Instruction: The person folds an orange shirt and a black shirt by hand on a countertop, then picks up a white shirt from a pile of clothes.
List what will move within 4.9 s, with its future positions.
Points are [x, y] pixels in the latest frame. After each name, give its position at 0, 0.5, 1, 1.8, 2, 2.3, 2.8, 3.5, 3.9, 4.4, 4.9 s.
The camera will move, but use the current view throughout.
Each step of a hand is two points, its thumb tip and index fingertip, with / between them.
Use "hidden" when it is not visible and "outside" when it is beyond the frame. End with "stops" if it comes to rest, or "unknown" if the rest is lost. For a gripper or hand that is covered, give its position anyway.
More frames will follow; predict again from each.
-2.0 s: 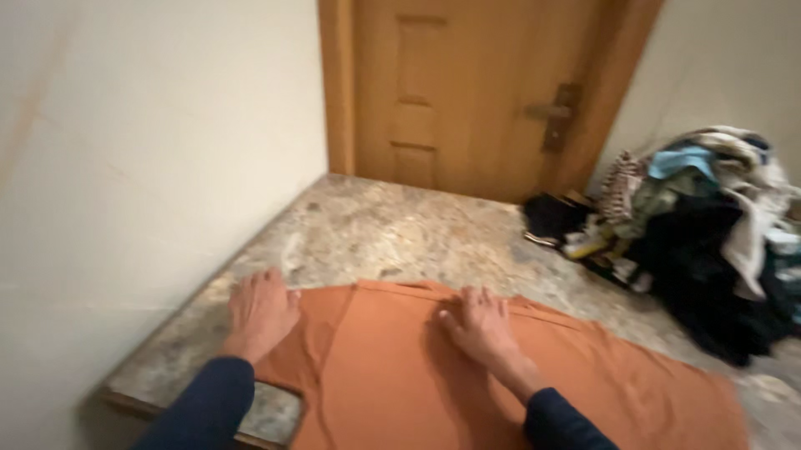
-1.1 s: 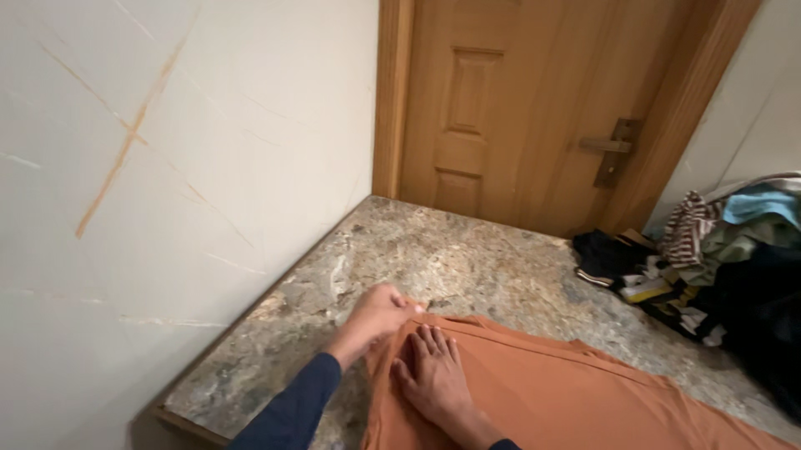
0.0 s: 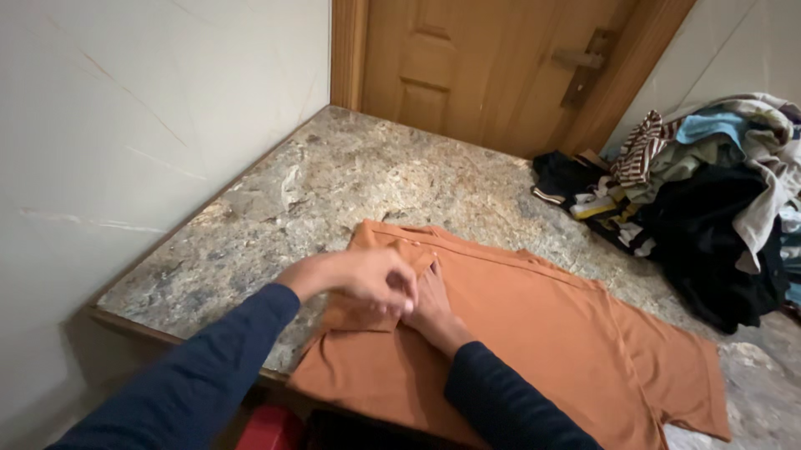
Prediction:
orange shirt: [501, 337] [503, 338] [504, 325] [434, 306] [434, 329] [458, 307] [463, 297] [450, 289] [461, 288] [437, 300] [456, 274]
left hand: [403, 299]/[408, 296] [392, 270]/[387, 244] [420, 281]/[412, 247] [364, 247]/[359, 215] [407, 272]/[402, 240] [452, 269]/[448, 239] [472, 255]/[469, 217] [455, 330]/[449, 288] [474, 331]/[464, 285] [565, 332]/[554, 288] [622, 296]/[605, 276]
right hand: [383, 295]/[387, 267] [418, 287]/[423, 261] [451, 288]/[465, 264] [497, 257]/[510, 238] [466, 272]/[478, 262] [495, 268]/[510, 248] [508, 251]/[525, 237] [545, 334]/[561, 312] [562, 334]/[581, 311] [627, 325]/[650, 314] [662, 319]/[685, 329]

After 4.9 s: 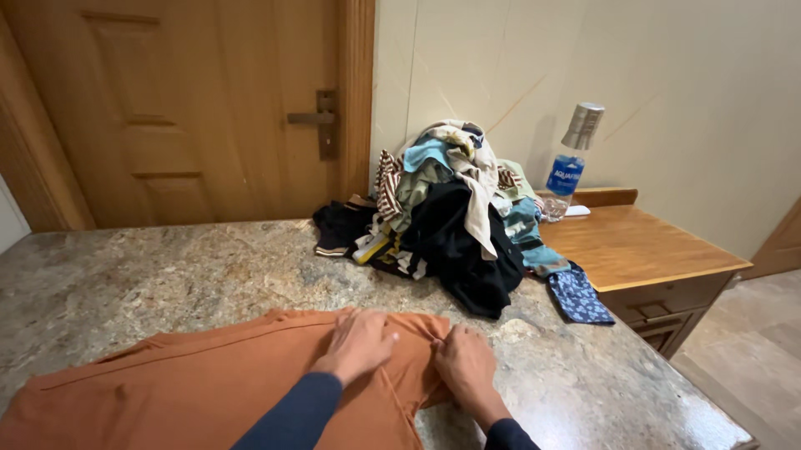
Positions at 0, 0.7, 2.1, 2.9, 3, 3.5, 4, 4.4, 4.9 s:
orange shirt: [244, 394] [206, 408] outside [208, 416] [211, 414] [211, 419] [212, 416] [209, 430] [183, 442]
left hand: [396, 340]/[380, 325] [374, 313]/[370, 313] [291, 384]/[283, 342] [322, 371]/[313, 334] [327, 358]/[319, 329] [389, 331]/[365, 332] [363, 335]/[360, 339] [327, 304]/[329, 312] [165, 354]/[150, 379]
right hand: [434, 343]/[454, 341] [361, 344]/[374, 318] [345, 381]/[349, 355] [375, 338]/[377, 326] [384, 339]/[384, 328] [390, 359]/[392, 355] [367, 368]/[384, 369] [330, 360]/[347, 343] [186, 441]/[211, 419]

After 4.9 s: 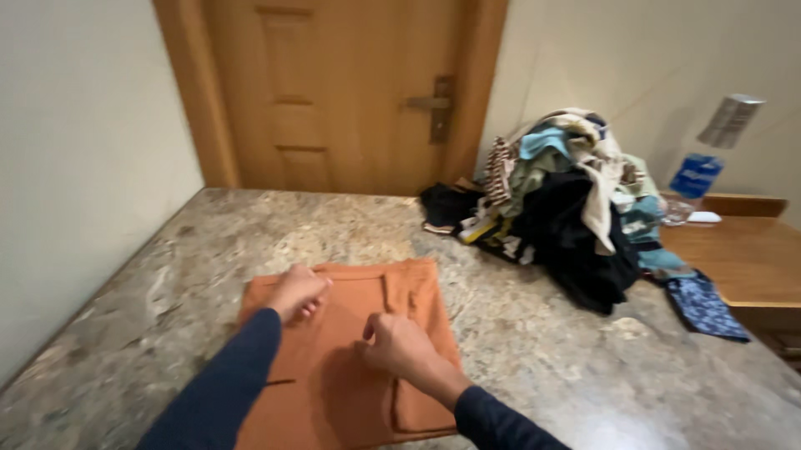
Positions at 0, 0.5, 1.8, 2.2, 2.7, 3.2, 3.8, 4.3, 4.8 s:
orange shirt: [344, 350] [355, 352] [320, 368] [328, 355] [323, 372] [322, 364] [332, 362] [337, 340] [331, 349]
left hand: [328, 282]/[317, 299] [238, 309]/[225, 328] [257, 292]/[247, 299] [308, 308]/[293, 300] [317, 296]/[310, 295] [227, 397]/[248, 363] [255, 396]/[262, 383] [266, 325]/[264, 329] [328, 336]/[327, 318]
right hand: [356, 347]/[371, 336] [223, 382]/[252, 360] [257, 355]/[259, 352] [285, 379]/[308, 362] [336, 342]/[351, 336] [410, 360]/[392, 338] [415, 373]/[402, 361] [400, 311]/[408, 315] [355, 331]/[351, 308]

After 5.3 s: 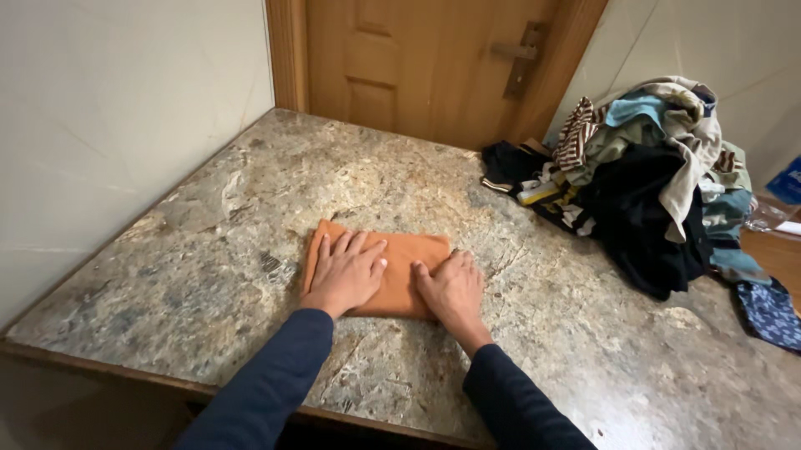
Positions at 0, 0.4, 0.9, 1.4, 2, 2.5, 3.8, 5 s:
orange shirt: [386, 273] [371, 266] [314, 248] [376, 205] [415, 259] [391, 240] [313, 139] [332, 133]
left hand: [382, 263]/[382, 241] [385, 269]/[382, 243] [357, 254]/[335, 235] [372, 223]/[373, 213] [357, 214]/[366, 207] [379, 237]/[373, 215] [306, 148]/[298, 132] [636, 184]/[624, 140]
right hand: [418, 262]/[461, 250] [386, 235]/[390, 230] [314, 239]/[310, 238] [429, 205]/[408, 208] [485, 252]/[498, 233] [412, 247]/[422, 229] [331, 156]/[349, 143] [667, 200]/[715, 173]

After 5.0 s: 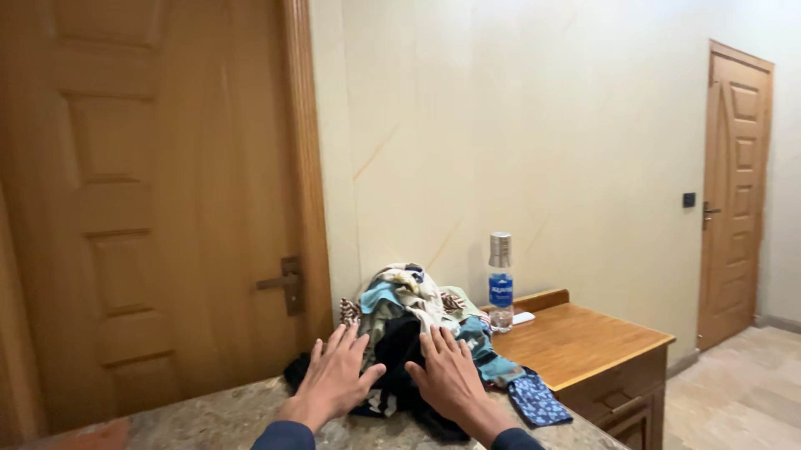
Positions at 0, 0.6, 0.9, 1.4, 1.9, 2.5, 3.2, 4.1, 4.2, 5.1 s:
black shirt: [403, 369] [403, 369] [403, 369] [411, 370] [394, 373] [222, 444] outside outside outside [87, 412]
white shirt: [423, 300] [423, 300] [426, 295] [422, 294] [420, 342] stops
left hand: [380, 368]/[361, 335] [394, 358]/[382, 335] [395, 360]/[390, 341] [394, 353]/[379, 329] [375, 354]/[378, 357] [242, 339]/[249, 343] [79, 404]/[130, 394] [129, 339]/[128, 342] [129, 330]/[126, 331] outside/[13, 358]
right hand: [409, 365]/[426, 331] [425, 360]/[433, 339] [431, 353]/[431, 344] [440, 339]/[435, 336] [424, 366]/[414, 326] [291, 389]/[285, 355] [225, 343]/[213, 348] [220, 387]/[222, 378] outside/[203, 402] [255, 362]/[261, 341]

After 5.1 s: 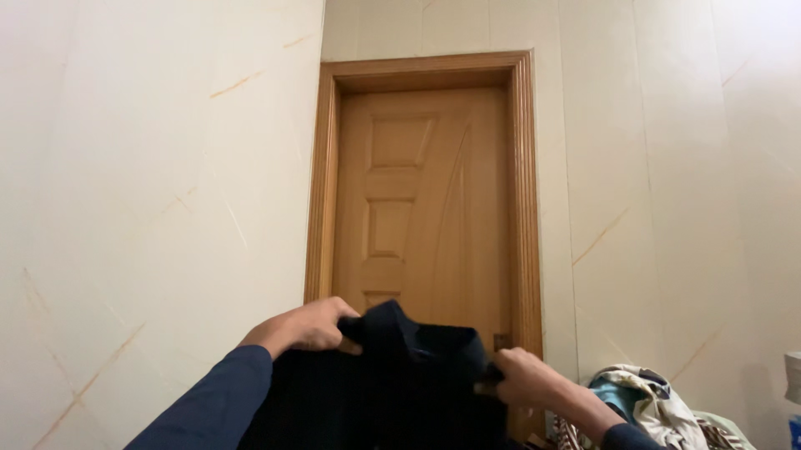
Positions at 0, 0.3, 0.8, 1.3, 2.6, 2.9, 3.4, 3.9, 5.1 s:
black shirt: [382, 394] [406, 374] [411, 375] [414, 393] [438, 430] [441, 379] [406, 328] [431, 426] outside
left hand: [354, 352]/[363, 340] [316, 314]/[339, 301] [358, 297]/[375, 292] [411, 353]/[423, 345] [367, 378]/[363, 326] [313, 327]/[312, 317] [284, 209]/[290, 207] [309, 314]/[310, 309] outside
right hand: [485, 395]/[489, 381] [515, 337]/[497, 340] [515, 307]/[496, 302] [448, 324]/[425, 304] [496, 370]/[491, 372] [561, 317]/[554, 312] [582, 231]/[576, 218] [550, 303]/[554, 287] outside

